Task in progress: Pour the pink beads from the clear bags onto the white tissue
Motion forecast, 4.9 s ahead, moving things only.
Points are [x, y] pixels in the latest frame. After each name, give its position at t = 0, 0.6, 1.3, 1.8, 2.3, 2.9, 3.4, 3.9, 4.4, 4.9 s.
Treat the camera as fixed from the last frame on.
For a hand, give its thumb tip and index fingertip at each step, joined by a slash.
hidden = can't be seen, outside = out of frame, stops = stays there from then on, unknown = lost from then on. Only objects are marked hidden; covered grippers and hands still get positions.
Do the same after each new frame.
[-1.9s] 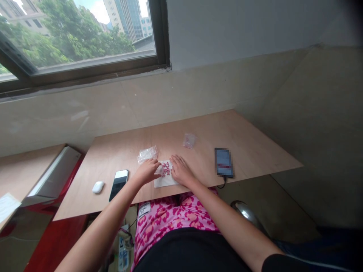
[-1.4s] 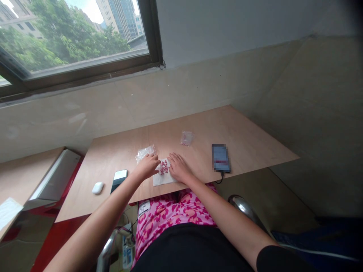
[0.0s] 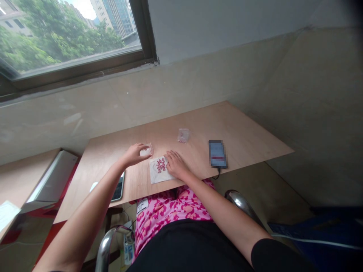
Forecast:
small clear plastic bag: hidden hidden [182, 134] [182, 135] [174, 136] [164, 179] [164, 183] [165, 180] stops
left hand: [151, 156]/[150, 149] [148, 154]/[147, 147] [147, 155]/[147, 148] [145, 155]/[147, 153] [149, 161]/[150, 157] [165, 177]/[165, 187] [165, 179]/[166, 188] [166, 177]/[165, 187] [166, 183]/[166, 189] [164, 180]/[164, 188]
right hand: [168, 164]/[164, 156] [168, 164]/[164, 156] [185, 132]/[182, 129] [185, 130]/[183, 131] [177, 139]/[176, 136] [163, 183]/[167, 183] [164, 184]/[167, 186] [166, 184]/[166, 186] stops

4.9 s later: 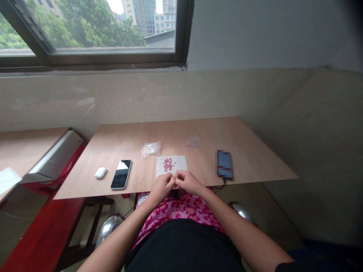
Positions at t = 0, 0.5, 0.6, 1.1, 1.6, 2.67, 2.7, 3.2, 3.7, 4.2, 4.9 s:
small clear plastic bag: [174, 177] [175, 177] [175, 176] [175, 175] [174, 175] [170, 176] [170, 177] [169, 182] [163, 166] [161, 163] [162, 160]
left hand: [173, 178]/[172, 185] [172, 180]/[170, 186] [172, 179]/[169, 185] [178, 181]/[175, 171] [181, 183]/[177, 169] [177, 179]/[177, 171] [177, 180]/[178, 172] [177, 177]/[179, 180] [169, 169]/[168, 168] [163, 168]/[163, 162] [165, 166]/[164, 159]
right hand: [175, 181]/[177, 182] [177, 182]/[180, 183] [177, 181]/[180, 182] [179, 178]/[182, 178] [180, 175]/[182, 178] [174, 179]/[172, 179] [174, 181]/[171, 180] [174, 182]/[175, 186] [185, 162]/[181, 163] [179, 166]/[172, 154] [178, 166]/[172, 155]

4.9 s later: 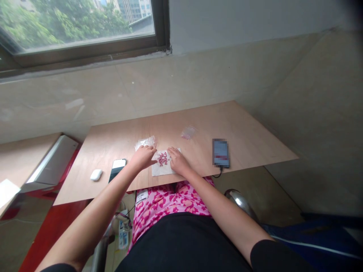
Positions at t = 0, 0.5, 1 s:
small clear plastic bag: [155, 156] [140, 141] [148, 142]
left hand: [159, 161]/[157, 155] [139, 134]/[143, 134] [151, 146]/[151, 140]

